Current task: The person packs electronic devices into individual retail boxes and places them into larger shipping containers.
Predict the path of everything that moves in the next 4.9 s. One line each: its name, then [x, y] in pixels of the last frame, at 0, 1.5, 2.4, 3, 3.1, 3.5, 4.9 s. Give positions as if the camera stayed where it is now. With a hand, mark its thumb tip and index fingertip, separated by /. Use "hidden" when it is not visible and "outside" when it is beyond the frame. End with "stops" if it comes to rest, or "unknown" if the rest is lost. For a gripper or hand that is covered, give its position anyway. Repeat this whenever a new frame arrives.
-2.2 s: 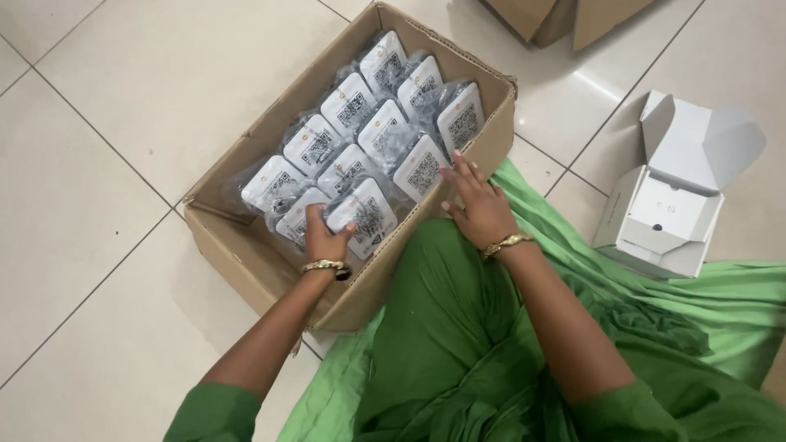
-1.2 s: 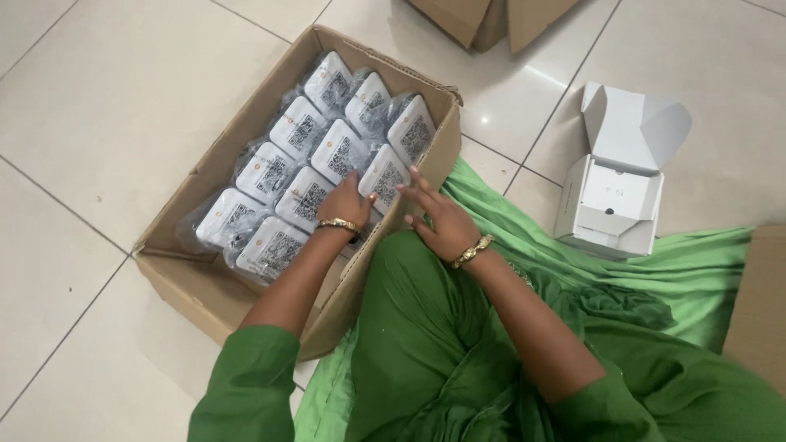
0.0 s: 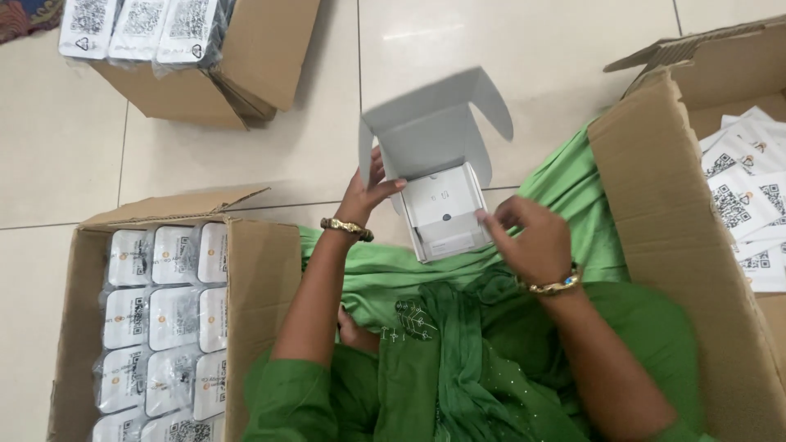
white retail box: [443, 209] [445, 203] [437, 201] [430, 186] [428, 184] [448, 179] hidden
left hand: [403, 186]/[387, 144] [420, 237]/[397, 218] [438, 263]/[407, 229] [404, 240]/[401, 200] [404, 234]/[395, 196] [425, 228]/[410, 194] [461, 312]/[463, 280]
right hand: [474, 223]/[492, 221] [475, 241]/[498, 218] [467, 260]/[487, 210] [467, 229]/[467, 186] [467, 227]/[492, 180] [492, 196]/[505, 183] outside

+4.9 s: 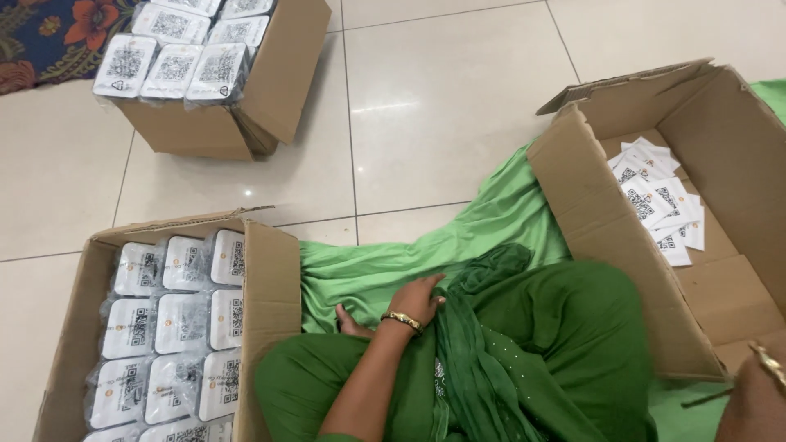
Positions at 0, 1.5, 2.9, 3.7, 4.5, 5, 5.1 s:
white retail box: hidden hidden hidden [438, 199] [437, 199] [435, 216] [435, 216]
left hand: [443, 300]/[442, 273] [441, 302]/[441, 278] [428, 289]/[425, 271] [412, 249]/[369, 238] [417, 237]/[410, 238] [394, 227]/[362, 204] [412, 245]/[389, 220]
right hand: [738, 262]/[748, 254] [474, 254]/[480, 234] [468, 244]/[473, 226] [470, 189]/[448, 160] [465, 241]/[468, 220] [467, 150]/[483, 111] [448, 211]/[453, 171]

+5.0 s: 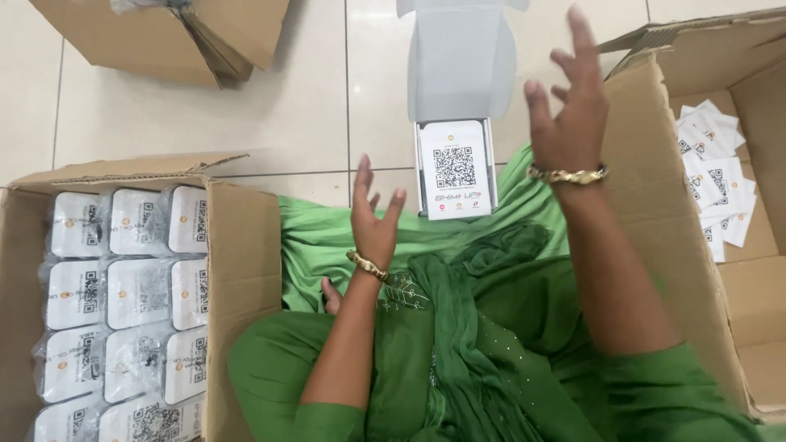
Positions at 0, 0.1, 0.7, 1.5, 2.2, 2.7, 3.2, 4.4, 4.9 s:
white retail box: [454, 172] [454, 172] [454, 172] [463, 174] [440, 167] [434, 194] [434, 194] [443, 182] [447, 181]
white QR code card: [454, 169] [454, 169] outside [719, 194] stops
plastic-wrapped QR device: hidden hidden [498, 162] [471, 171] [471, 166] [170, 391] [182, 427] [184, 415] [184, 415]
left hand: [407, 193]/[368, 157] [426, 211]/[400, 176] [659, 244]/[664, 206] [441, 220]/[428, 190] [442, 217]/[431, 189] [193, 393]/[115, 325] [181, 440]/[146, 438] [392, 154]/[365, 155] [406, 149]/[382, 107]
right hand: [520, 100]/[556, 41] [477, 175]/[490, 122] [755, 204]/[776, 168] [457, 151]/[489, 129] [485, 127]/[506, 107] [193, 309]/[184, 238] [195, 353]/[182, 325] [445, 232]/[441, 231] [453, 228]/[452, 220]

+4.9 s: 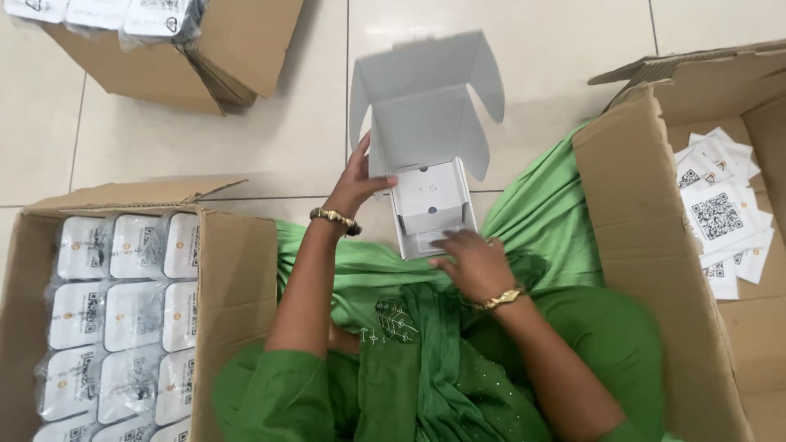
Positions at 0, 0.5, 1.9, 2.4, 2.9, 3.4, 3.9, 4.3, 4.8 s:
white retail box: [432, 206] [438, 212] [448, 210] [451, 207] [449, 207] [452, 204] [455, 210] [461, 202] [441, 211]
left hand: [392, 175]/[372, 132] [419, 231]/[394, 167] [415, 233]/[396, 167] [406, 229]/[398, 166] [407, 231]/[403, 164] [413, 219]/[405, 166] [380, 234]/[404, 183] [434, 213]/[411, 180] [430, 252]/[414, 237]
right hand: [442, 252]/[442, 244] [486, 199]/[497, 195] [480, 215]/[487, 211] [481, 214]/[488, 212] [483, 208]/[490, 210] [478, 217]/[485, 211] [477, 273]/[487, 246] [512, 207]/[519, 179] [468, 259]/[484, 219]

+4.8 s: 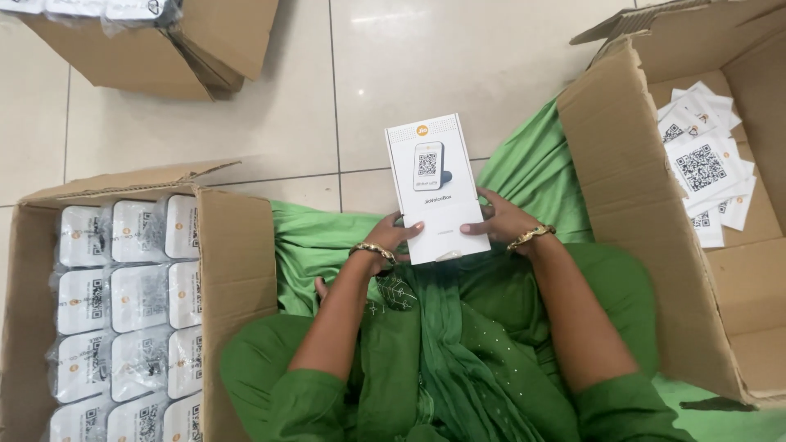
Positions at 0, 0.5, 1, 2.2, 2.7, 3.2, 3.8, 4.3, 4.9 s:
white retail box: [435, 184] [434, 174] [443, 155] [526, 164] hidden hidden hidden hidden hidden
left hand: [425, 227]/[409, 214] [430, 225]/[403, 198] [431, 195]/[402, 178] [442, 223]/[446, 192] [450, 248]/[452, 217] [446, 266]/[443, 230] [444, 261]/[440, 228] stops
right hand: [464, 230]/[478, 191] [460, 220]/[474, 173] [473, 175]/[488, 150] [593, 193]/[564, 186] unknown

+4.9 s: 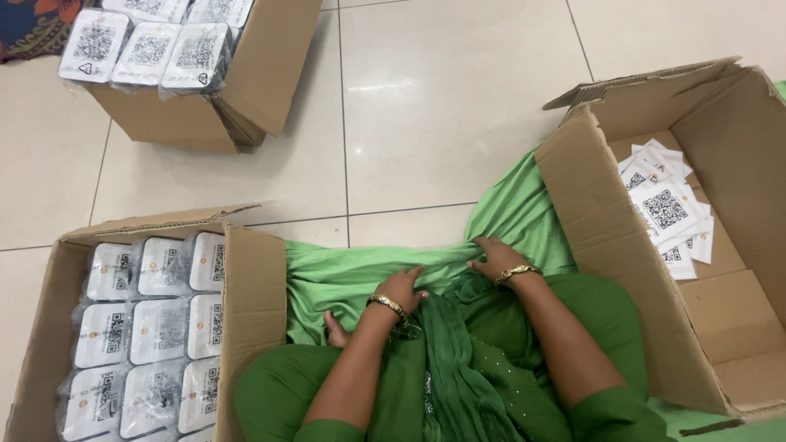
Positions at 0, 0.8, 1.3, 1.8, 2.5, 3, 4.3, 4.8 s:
white retail box: hidden [331, 75] [345, 130] [419, 198] [405, 216] [407, 208] [409, 214] [396, 219]
white QR code card: hidden hidden hidden hidden [403, 212] [419, 193] [657, 196] [657, 196]
left hand: [426, 296]/[422, 266] [403, 279]/[394, 253] [409, 278]/[396, 250] [434, 254]/[413, 243] [366, 201]/[345, 183] [424, 235]/[387, 202] [414, 254]/[386, 196] [421, 248]/[366, 198]
right hand: [469, 265]/[475, 240] [386, 164]/[385, 137] [342, 173]/[341, 123] [438, 213]/[466, 183] [460, 190]/[472, 161] [449, 213]/[464, 201] [395, 202]/[419, 178] [399, 201]/[420, 180]

